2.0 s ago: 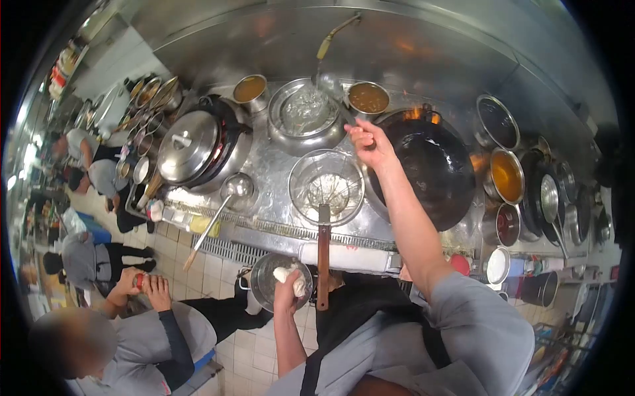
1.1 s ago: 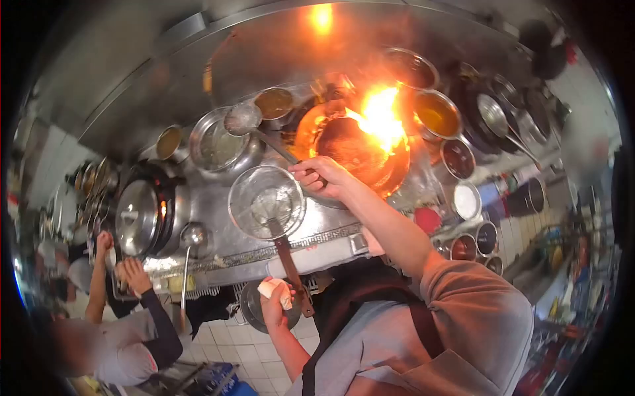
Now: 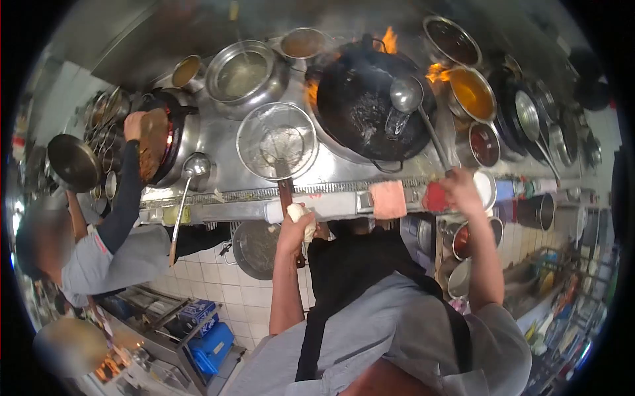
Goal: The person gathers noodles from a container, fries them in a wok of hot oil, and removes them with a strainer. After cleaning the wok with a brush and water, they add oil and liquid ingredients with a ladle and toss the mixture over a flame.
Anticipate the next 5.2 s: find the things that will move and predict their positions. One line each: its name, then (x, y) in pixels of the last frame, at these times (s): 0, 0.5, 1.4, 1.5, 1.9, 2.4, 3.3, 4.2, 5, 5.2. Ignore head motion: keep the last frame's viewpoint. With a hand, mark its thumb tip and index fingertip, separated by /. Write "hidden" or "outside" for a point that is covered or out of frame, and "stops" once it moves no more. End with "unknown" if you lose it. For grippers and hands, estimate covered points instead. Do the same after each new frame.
long steel ladle: (419, 111) (254, 66) (386, 98) (402, 120) (395, 152) (416, 152) (382, 133) (394, 112) (371, 97) (366, 86)
wadded white cloth: (302, 218) (269, 241) (311, 189) (341, 186) (379, 184) (415, 173) (344, 173) (373, 170) (357, 154) (357, 145)
bamboo wok brush: hidden hidden hidden hidden (460, 377) (451, 386) (500, 193) (474, 70) (479, 86) (466, 101)
left hand: (311, 213)/(305, 205) (276, 234)/(269, 226) (316, 182)/(326, 178) (340, 170)/(358, 170) (374, 166)/(398, 181) (422, 163)/(428, 171) (333, 156)/(356, 172) (390, 183)/(373, 169) (368, 165)/(351, 144) (374, 153)/(352, 137)
right hand: (444, 182)/(445, 179) (278, 104)/(284, 97) (402, 136)/(404, 140) (398, 154)/(401, 163) (431, 257)/(428, 259) (426, 366)/(425, 378) (469, 225)/(481, 204) (449, 109)/(456, 90) (448, 112)/(447, 97) (451, 123)/(448, 110)

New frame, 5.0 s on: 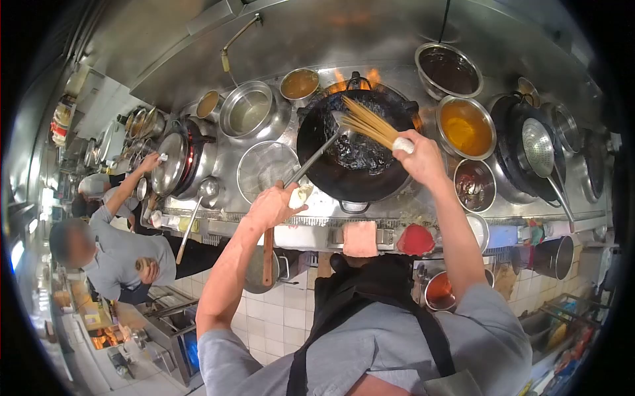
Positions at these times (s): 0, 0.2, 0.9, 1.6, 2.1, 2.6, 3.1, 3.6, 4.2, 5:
long steel ladle: (329, 142) (316, 133) (275, 205) (278, 211) stops
wadded white cloth: (299, 196) (288, 189) (294, 256) (344, 205) (333, 203) (304, 216) (311, 189) (320, 213) (291, 213) (342, 217)
bamboo wok brush: (377, 127) (374, 145) (321, 126) (324, 163) (324, 150) (432, 204) (418, 230) (396, 229) (414, 224) (409, 223)
large black wok: (355, 146) (355, 146) (355, 146) (357, 141) (357, 145) (346, 160) (360, 149) (373, 153) (352, 155) (359, 141)
left hand: (305, 207)/(297, 187) (299, 197)/(288, 182) (302, 254)/(289, 252) (348, 199)/(345, 203) (342, 202)/(343, 204) (317, 218)/(316, 214) (321, 200)/(310, 193) (330, 222)/(312, 204) (302, 219)/(287, 209) (342, 205)/(346, 210)
right hand: (394, 154)/(398, 137) (404, 166)/(404, 150) (347, 145)/(350, 139) (350, 184)/(351, 176) (347, 160)/(350, 157) (444, 218)/(452, 202) (423, 224)/(427, 219) (396, 205)/(395, 207) (420, 227)/(424, 221) (421, 237)/(427, 235)

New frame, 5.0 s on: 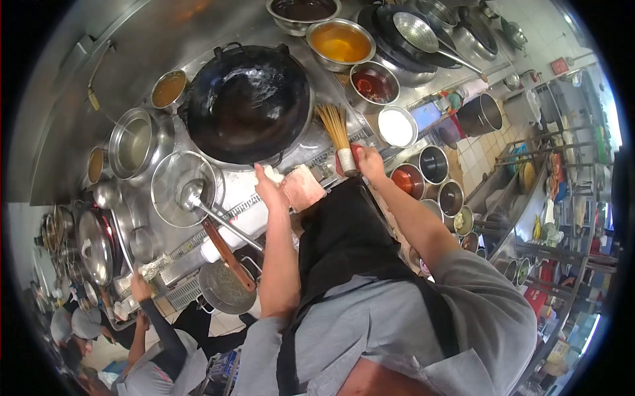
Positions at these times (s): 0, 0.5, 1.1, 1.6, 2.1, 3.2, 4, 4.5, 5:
wadded white cloth: (272, 174) (330, 158) (337, 163) (360, 181) (322, 209) (365, 198) (366, 197) (296, 229) (211, 265)
bamboo wok brush: (337, 137) (338, 128) (340, 126) (341, 115) (338, 125) (304, 152) (231, 191) (222, 199) (222, 199)
left hand: (265, 163)/(271, 166) (331, 144)/(339, 147) (340, 148)/(345, 151) (360, 189)/(352, 173) (314, 209)/(311, 195) (352, 192)/(349, 183) (354, 193)/(350, 183) (316, 205)/(317, 200) (212, 259)/(207, 254)
right hand: (354, 151)/(359, 147) (351, 164)/(346, 167) (369, 139)/(368, 136) (352, 142)/(360, 120) (340, 117)/(344, 121) (307, 143)/(310, 150) (234, 198)/(245, 194) (232, 198)/(238, 190) (243, 211)/(234, 196)

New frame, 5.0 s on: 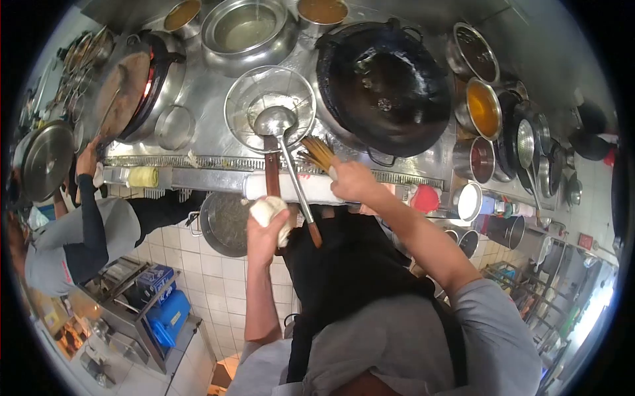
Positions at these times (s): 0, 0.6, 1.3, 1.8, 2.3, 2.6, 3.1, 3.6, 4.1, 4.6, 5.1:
long steel ladle: (287, 155) (287, 155) (287, 155) (287, 155) (252, 154) (233, 133) (237, 120) (165, 106) (237, 150) (219, 137) (220, 139)
wadded white cloth: (270, 213) (389, 200) (381, 197) stops
bamboo wok brush: (322, 156) (352, 147) (349, 154) (323, 170) (328, 167) (293, 161) (253, 158) (197, 159) (282, 154) (303, 147) (284, 151)
wire strainer with wooden handle: (270, 113) (270, 113) (270, 113) (270, 113) (254, 110) (237, 82) (241, 68) (157, 54) (238, 105) (211, 95) (211, 100)
left hand: (284, 212)/(275, 200) (391, 210)/(384, 201) (367, 211)/(351, 198) (263, 211)/(301, 213) (259, 232)/(255, 220) (223, 228)/(209, 211) (216, 211)/(200, 195) (153, 209)/(136, 190) (223, 227)/(209, 212) (222, 217)/(207, 206) (220, 222)/(204, 211)
right hand: (337, 184)/(335, 162) (365, 167)/(359, 155) (367, 174)/(360, 150) (349, 180)/(343, 168) (340, 177)/(345, 168) (313, 171)/(314, 162) (278, 159)/(275, 149) (219, 158)/(219, 152) (313, 166)/(305, 153) (329, 158)/(325, 146) (297, 143)/(305, 139)

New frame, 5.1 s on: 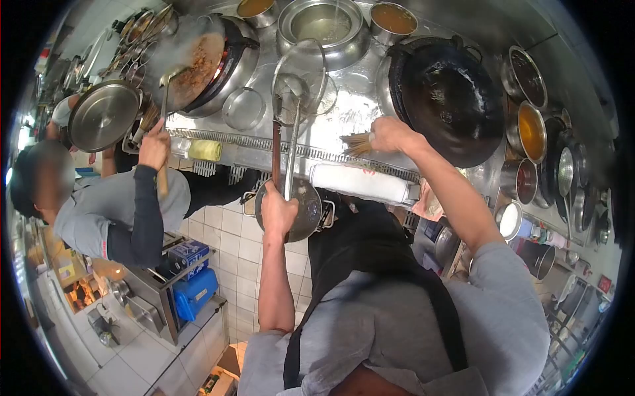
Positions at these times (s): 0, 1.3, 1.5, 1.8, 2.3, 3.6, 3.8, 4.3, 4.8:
long steel ladle: (296, 124) (285, 128) (288, 132) (317, 138) (314, 127) (333, 136) (335, 143) (331, 146) (330, 153)
bamboo wok brush: (360, 144) (352, 113) (369, 140) (378, 143) (380, 147) (375, 150) (387, 144) (381, 153) (372, 147)
wire strainer with wooden handle: (298, 85) (278, 90) (283, 96) (320, 102) (323, 95) stops
left hand: (290, 200)/(274, 187) (293, 189)/(275, 180) (307, 194)/(296, 184) (327, 199)/(324, 193) (314, 182)/(305, 181) (327, 197)/(324, 193) (325, 211)/(323, 206) (320, 215)/(318, 208) (320, 217)/(317, 209)
right hand: (374, 138)/(380, 136) (371, 124)/(374, 121) (390, 144)/(389, 140) (405, 158)/(399, 149) (409, 161)/(403, 155) (403, 158)/(401, 154) (418, 156)/(415, 150) (412, 162)/(409, 158) (406, 158)/(391, 150)

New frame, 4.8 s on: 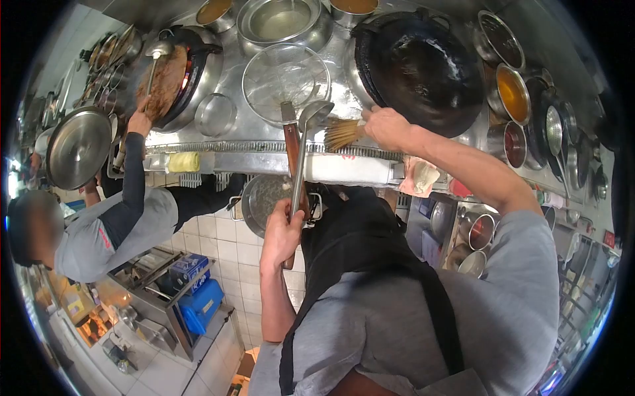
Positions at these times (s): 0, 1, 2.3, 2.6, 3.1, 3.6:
long steel ladle: (303, 145) (329, 158) (321, 140) (328, 140) (330, 141) (287, 99)
bamboo wok brush: (345, 132) (358, 125) (384, 139) (374, 148) (366, 119) (367, 130)
left hand: (300, 211)/(297, 203) (305, 204)/(319, 198) (316, 201)/(309, 184) (335, 196)/(328, 182) (299, 201)/(317, 190) (298, 163)/(286, 145)
right hand: (382, 137)/(365, 131) (388, 149)/(381, 133) (397, 159)/(400, 142) (380, 153)/(373, 156) (402, 148)/(386, 140) (400, 159)/(388, 135)

